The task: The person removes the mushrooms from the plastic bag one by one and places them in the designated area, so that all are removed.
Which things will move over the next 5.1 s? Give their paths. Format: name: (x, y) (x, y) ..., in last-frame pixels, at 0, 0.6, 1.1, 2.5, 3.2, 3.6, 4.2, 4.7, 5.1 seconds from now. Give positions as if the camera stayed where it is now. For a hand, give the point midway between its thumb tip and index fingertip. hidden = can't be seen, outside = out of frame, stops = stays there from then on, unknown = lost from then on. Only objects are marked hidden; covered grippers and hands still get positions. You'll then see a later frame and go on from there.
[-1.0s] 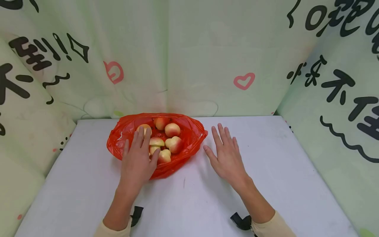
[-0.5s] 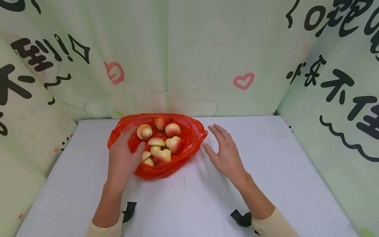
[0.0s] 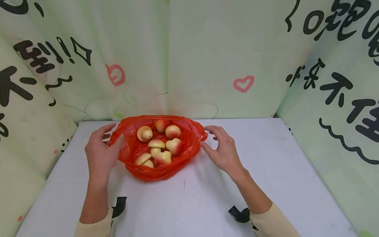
red-capped toy mushroom: (175, 146) (175, 146) (175, 146) (173, 145) (172, 145) (172, 146) (171, 144) (173, 141) (177, 138)
left hand: (125, 128) (122, 131) (127, 135) (131, 137) (132, 138) (131, 138) stops
right hand: (207, 135) (196, 135) (188, 135) (178, 141) (177, 143) (176, 144) (176, 144) (178, 142) (182, 140)

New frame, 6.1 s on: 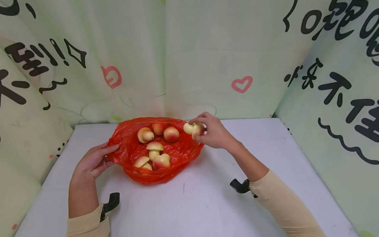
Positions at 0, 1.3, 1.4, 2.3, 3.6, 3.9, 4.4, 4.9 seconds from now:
red-capped toy mushroom: (194, 130) (219, 127) (219, 129) (219, 134) stops
right hand: (197, 131) (221, 128) (221, 130) (222, 135) (220, 135) (220, 132) (218, 125) (214, 120)

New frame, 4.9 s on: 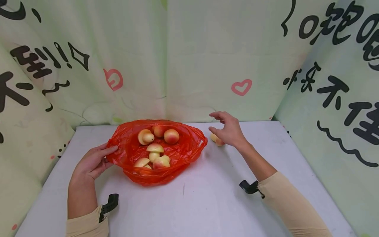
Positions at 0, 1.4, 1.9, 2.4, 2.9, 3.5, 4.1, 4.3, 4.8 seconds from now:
right hand: (214, 122) (195, 124) (187, 131) (180, 139) (175, 145) (170, 151) (168, 159) (167, 161) (167, 162)

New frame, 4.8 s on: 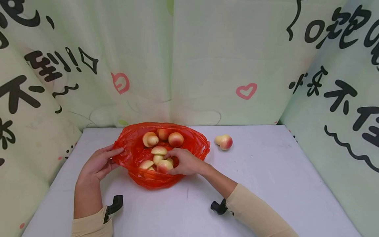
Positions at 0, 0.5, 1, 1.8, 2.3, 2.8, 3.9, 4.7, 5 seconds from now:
red-capped toy mushroom: (165, 166) (166, 165) (169, 162) (174, 157) (182, 153) (193, 151) (221, 143) (226, 151) (226, 154)
right hand: (171, 165) (172, 164) (175, 160) (180, 156) (187, 152) (198, 150) (226, 142) (232, 150) (231, 152)

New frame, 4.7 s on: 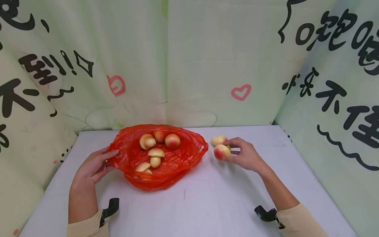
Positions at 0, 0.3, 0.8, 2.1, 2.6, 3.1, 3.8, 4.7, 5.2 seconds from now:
right hand: (228, 151) (227, 152) (227, 154) (228, 153) (228, 152) (227, 149) (224, 142) (206, 140) (194, 143)

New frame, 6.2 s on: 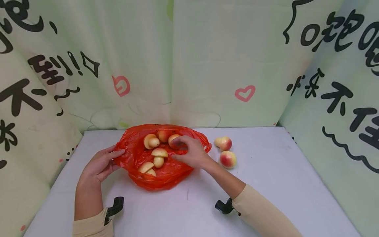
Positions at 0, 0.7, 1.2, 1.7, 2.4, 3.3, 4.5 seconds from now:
right hand: (178, 149) (168, 152) (161, 154) (159, 156) (161, 157) (163, 159) (167, 156)

